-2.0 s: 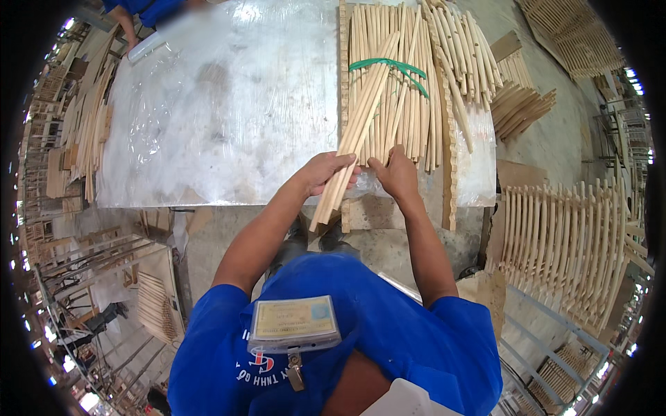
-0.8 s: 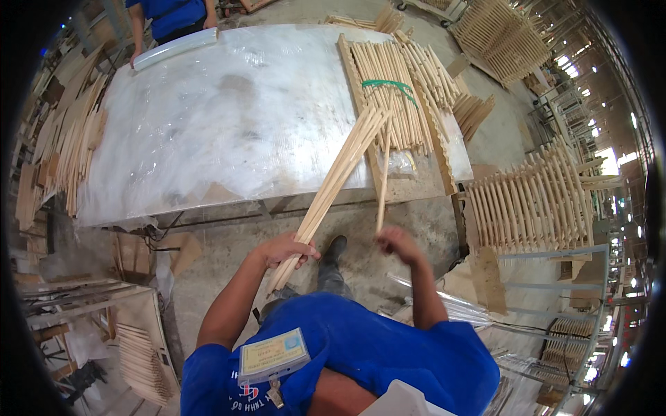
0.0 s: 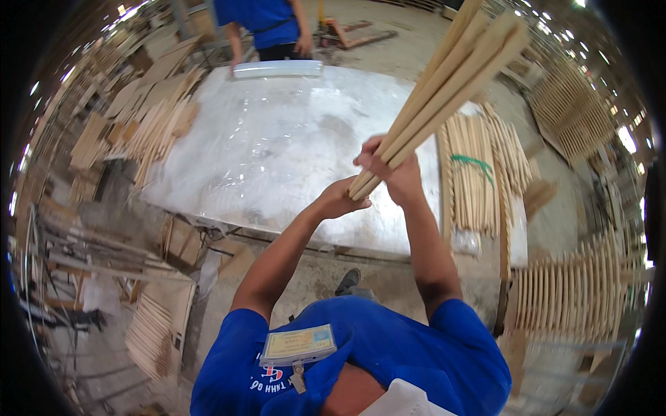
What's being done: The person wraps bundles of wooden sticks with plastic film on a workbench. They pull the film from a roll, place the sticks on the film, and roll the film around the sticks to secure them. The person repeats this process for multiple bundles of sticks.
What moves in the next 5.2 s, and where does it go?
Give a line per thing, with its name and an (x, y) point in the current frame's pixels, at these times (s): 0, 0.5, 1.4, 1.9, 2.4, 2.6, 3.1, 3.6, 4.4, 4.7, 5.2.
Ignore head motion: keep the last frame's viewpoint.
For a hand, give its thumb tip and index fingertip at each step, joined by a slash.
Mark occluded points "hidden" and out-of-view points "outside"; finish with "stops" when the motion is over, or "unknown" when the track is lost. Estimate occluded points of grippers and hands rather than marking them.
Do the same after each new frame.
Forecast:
bundle of wooden sticks: (432, 104) (352, 141) (337, 175) (331, 174) (325, 174) (329, 177) (333, 170) (385, 178) (430, 199) (437, 202) (426, 199)
single wooden stick: hidden hidden hidden hidden hidden hidden hidden (465, 175) (469, 185) (456, 190) (451, 172)
left hand: (366, 206)/(366, 192) (353, 179)/(350, 180) (332, 195)/(332, 199) (330, 193)/(331, 192) (326, 190)/(327, 191) (331, 190)/(335, 194) (336, 194)/(333, 198) (393, 189)/(392, 192) (440, 211)/(440, 215) (447, 213)/(454, 219) (435, 216)/(435, 222)
right hand: (357, 164)/(361, 150) (335, 146)/(337, 154) (337, 187)/(334, 193) (337, 182)/(331, 189) (335, 183)/(333, 189) (333, 182)/(327, 198) (468, 218)/(474, 220) (467, 219)/(471, 220) (468, 228)/(472, 235) (446, 241)/(444, 246) (454, 220)/(462, 221)

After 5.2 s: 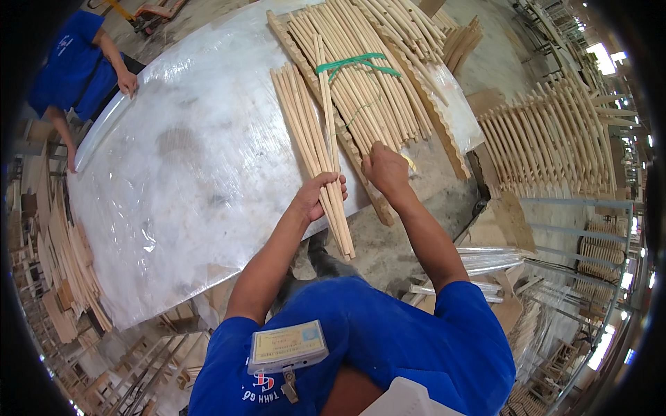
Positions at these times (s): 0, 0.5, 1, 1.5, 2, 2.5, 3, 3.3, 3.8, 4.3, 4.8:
bundle of wooden sticks: (315, 158) (306, 178) (295, 246) (288, 303) (103, 286) (117, 234) (138, 194) (133, 185) (201, 166) (171, 161) (99, 188)
single wooden stick: (327, 104) (320, 134) (303, 216) hidden hidden hidden hidden hidden hidden hidden hidden
single wooden stick: (349, 99) (354, 91) (374, 171) hidden hidden hidden hidden hidden hidden hidden hidden
left hand: (336, 173)/(342, 176) (323, 206)/(328, 203) (305, 281)/(312, 273) (311, 321)/(313, 308) (223, 320)/(206, 294) (129, 282)/(114, 257) (144, 259)/(138, 223) (147, 245)/(136, 205) (214, 245)/(200, 225) (204, 228)/(191, 215) (187, 222)/(185, 213)
right hand: (365, 157)/(377, 152) (375, 147)/(384, 142) (376, 233)/(380, 243) (315, 362)/(327, 355) (168, 368)/(143, 337) (165, 263)/(157, 237) (165, 250)/(159, 222) (163, 244)/(158, 218) (181, 182)/(184, 178) (146, 215)/(147, 201) (137, 250)/(116, 202)

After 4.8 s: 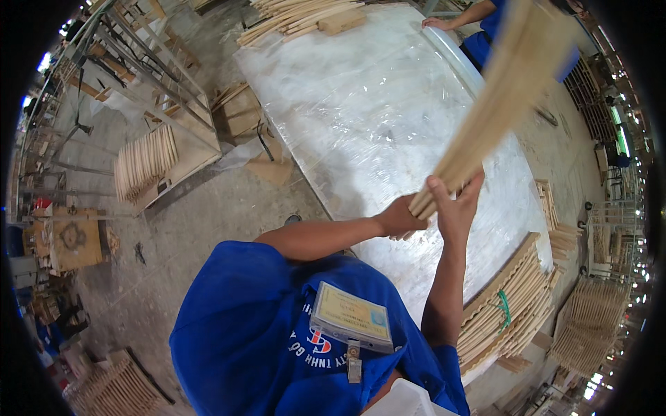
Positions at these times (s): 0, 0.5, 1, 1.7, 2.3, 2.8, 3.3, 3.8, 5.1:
bundle of wooden sticks: (479, 130) (313, 109) (310, 112) (314, 122) (272, 101) (344, 111) (341, 113) (337, 107) (333, 107)
clear plastic film: (380, 125) (380, 125) (380, 125) (380, 125) (389, 101) (396, 99) (416, 95) (398, 94) (390, 80)
left hand: (428, 221)/(427, 209) (345, 143)/(350, 154) (330, 152)/(340, 149) (322, 157)/(338, 154) (286, 123)/(300, 116) (357, 142)/(370, 137) (351, 152)/(360, 152) (357, 154)/(357, 155) (339, 68)/(340, 70)
right hand: (426, 179)/(470, 159) (332, 182)/(335, 173) (353, 157)/(354, 178) (377, 203)/(373, 213) (389, 187)/(385, 195) (382, 192)/(370, 198) (396, 176)/(392, 176) (371, 172)/(390, 168) (373, 172)/(390, 168)

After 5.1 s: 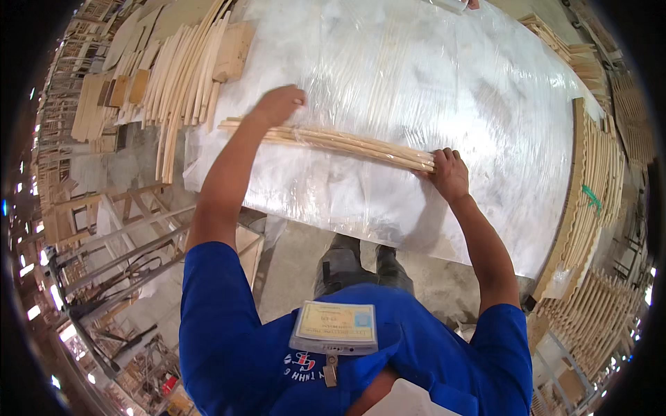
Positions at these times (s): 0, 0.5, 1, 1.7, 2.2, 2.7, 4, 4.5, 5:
bundle of wooden sticks: (333, 141) (339, 137) (345, 167) (341, 158) (349, 176) (355, 161) (353, 143) (340, 150) (350, 127)
clear plastic film: (369, 83) (369, 90) (382, 106) (367, 97) (383, 108) (383, 84) (385, 83) (386, 84) (387, 69)
left hand: (300, 103)/(301, 103) (376, 155)/(368, 128) (371, 180)/(357, 155) (374, 176)/(365, 147) (374, 191)/(359, 169) (366, 169)/(356, 148) (380, 161)/(367, 132) (379, 167)/(368, 138) (384, 142)/(373, 115)
right hand: (422, 173)/(435, 158) (422, 167)/(438, 152) (393, 190)/(415, 167) (396, 178)/(416, 160) (392, 191)/(411, 177) (404, 159)/(418, 154) (398, 160)/(421, 148) (396, 156)/(417, 144) (406, 135)/(425, 128)

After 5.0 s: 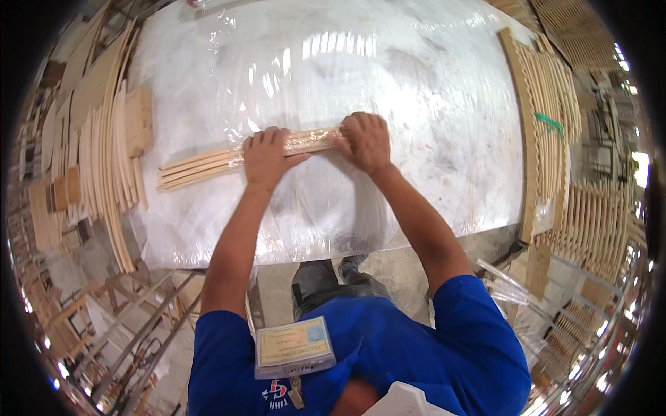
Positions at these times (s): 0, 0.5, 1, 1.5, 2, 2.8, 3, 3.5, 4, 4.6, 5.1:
bundle of wooden sticks: (268, 152) (282, 172) (281, 152) (282, 154) (274, 171) (281, 170) (276, 162) (267, 119) (280, 164) (270, 110) (286, 159)
clear plastic film: (286, 78) (302, 86) (299, 71) (299, 77) (301, 93) (299, 89) (291, 84) (285, 55) (302, 83) (299, 45) (301, 79)
left hand: (309, 154)/(288, 130) (308, 177)/(286, 153) (316, 160)/(286, 150) (312, 159)/(293, 135) (314, 174)/(290, 151) (316, 178)/(288, 157) (306, 150)/(278, 127) (302, 124)/(276, 105) (313, 158)/(288, 135) (309, 119)/(281, 98) (318, 160)/(288, 134)
right hand: (327, 140)/(346, 124) (327, 177)/(351, 144) (319, 147)/(339, 118) (321, 131)/(343, 133) (333, 171)/(340, 149) (323, 172)/(341, 145) (314, 164)/(333, 129) (311, 107)/(332, 84) (321, 178)/(347, 138) (318, 102)/(335, 83) (323, 164)/(349, 127)

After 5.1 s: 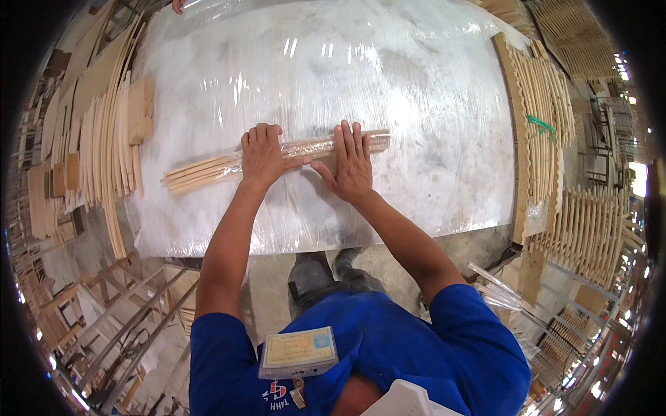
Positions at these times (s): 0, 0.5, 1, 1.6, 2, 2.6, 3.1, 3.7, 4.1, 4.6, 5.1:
bundle of wooden sticks: (277, 156) (273, 107) (284, 165) (278, 98) (298, 156) (286, 105) (300, 141) (289, 112) (299, 103) (303, 128) (292, 91)
clear plastic film: (291, 78) (283, 50) (283, 80) (290, 40) (317, 83) (301, 39) (296, 60) (280, 42) (313, 36) (315, 58) (286, 33)
left hand: (308, 157)/(279, 132) (303, 113)/(280, 95) (320, 168)/(291, 141) (305, 110)/(282, 87) (315, 166)/(290, 146) (297, 112)/(276, 93) (320, 154)/(292, 129) (308, 123)/(278, 96) (307, 115)/(278, 90) (308, 138)/(278, 118) (306, 101)/(277, 82)
right hand: (312, 160)/(337, 124) (306, 65)/(327, 49) (332, 179)/(354, 146) (325, 67)/(341, 54) (334, 164)/(353, 139) (320, 73)/(344, 45) (335, 142)/(353, 126) (316, 70)/(340, 43) (324, 116)/(346, 94) (320, 132)/(344, 92) (325, 82)/(341, 64)

